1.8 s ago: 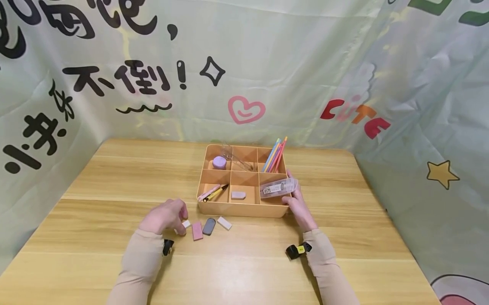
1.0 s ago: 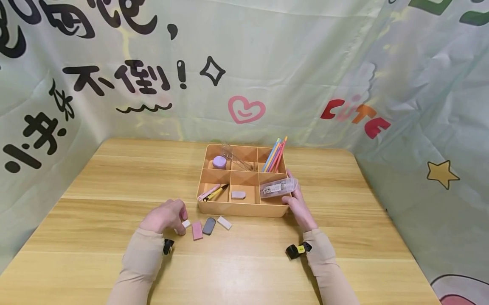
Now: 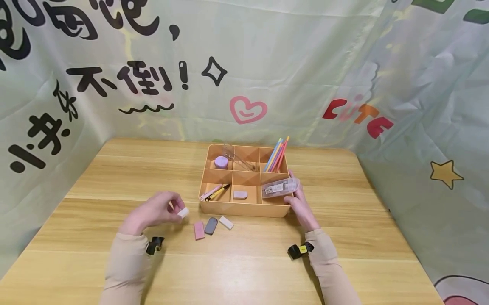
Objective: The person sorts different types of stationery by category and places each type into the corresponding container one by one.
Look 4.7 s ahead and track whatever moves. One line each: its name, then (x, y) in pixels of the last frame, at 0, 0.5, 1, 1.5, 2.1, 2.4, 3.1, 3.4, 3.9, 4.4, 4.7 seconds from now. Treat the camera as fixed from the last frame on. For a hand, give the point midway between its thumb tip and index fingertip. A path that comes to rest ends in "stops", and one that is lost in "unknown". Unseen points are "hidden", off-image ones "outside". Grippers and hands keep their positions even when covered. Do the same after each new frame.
small white eraser: (183, 213) (190, 197) (198, 184) (224, 175) (246, 185) hidden hidden hidden hidden (239, 200) (239, 200)
left hand: (184, 218) (192, 202) (202, 187) (227, 179) (248, 187) (248, 190) (252, 193) (251, 191) (251, 192) (248, 191) (233, 175)

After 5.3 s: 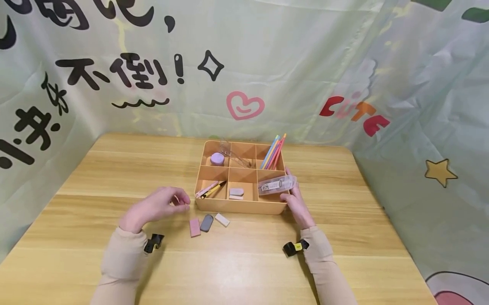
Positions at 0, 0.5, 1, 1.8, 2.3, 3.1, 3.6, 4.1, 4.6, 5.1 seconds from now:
pink eraser: (195, 227) (195, 227) (195, 227) (196, 227) (197, 227) (195, 228) (194, 229) (199, 226) (205, 217) (212, 196)
left hand: (192, 208) (195, 227) (198, 234) (198, 236) (197, 234) (196, 234) (196, 234) (204, 231) (212, 224) (219, 199)

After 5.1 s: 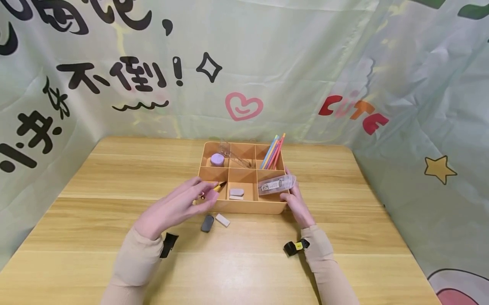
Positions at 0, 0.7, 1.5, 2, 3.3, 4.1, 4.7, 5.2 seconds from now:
pink eraser: (212, 196) (239, 180) hidden hidden (241, 190) stops
left hand: (219, 199) (240, 181) (250, 182) (251, 186) (231, 223) (225, 223) stops

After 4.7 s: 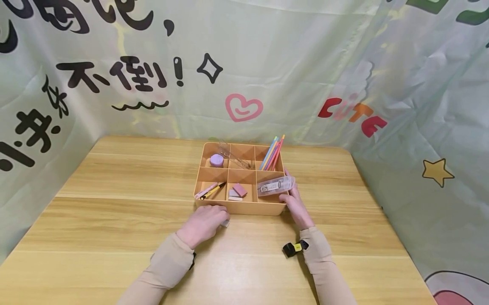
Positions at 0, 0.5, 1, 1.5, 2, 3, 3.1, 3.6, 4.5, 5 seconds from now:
long white eraser: (225, 223) (224, 225) (224, 226) (233, 221) (243, 194) hidden hidden (240, 188) stops
left hand: (223, 223) (223, 222) (230, 223) (237, 220) (243, 196) (247, 189) (246, 188) (240, 209) (208, 225) (210, 224)

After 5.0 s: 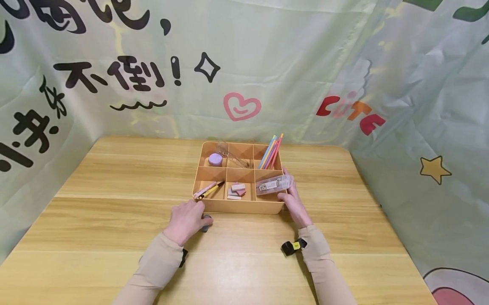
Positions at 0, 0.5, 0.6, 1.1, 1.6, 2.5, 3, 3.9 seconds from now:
gray eraser: (206, 223) (206, 222) (206, 222) (206, 221) (209, 221) (226, 205) (233, 189) (240, 191)
left hand: (209, 223) (210, 225) (210, 225) (209, 224) (212, 227) (231, 209) (236, 191) (242, 194)

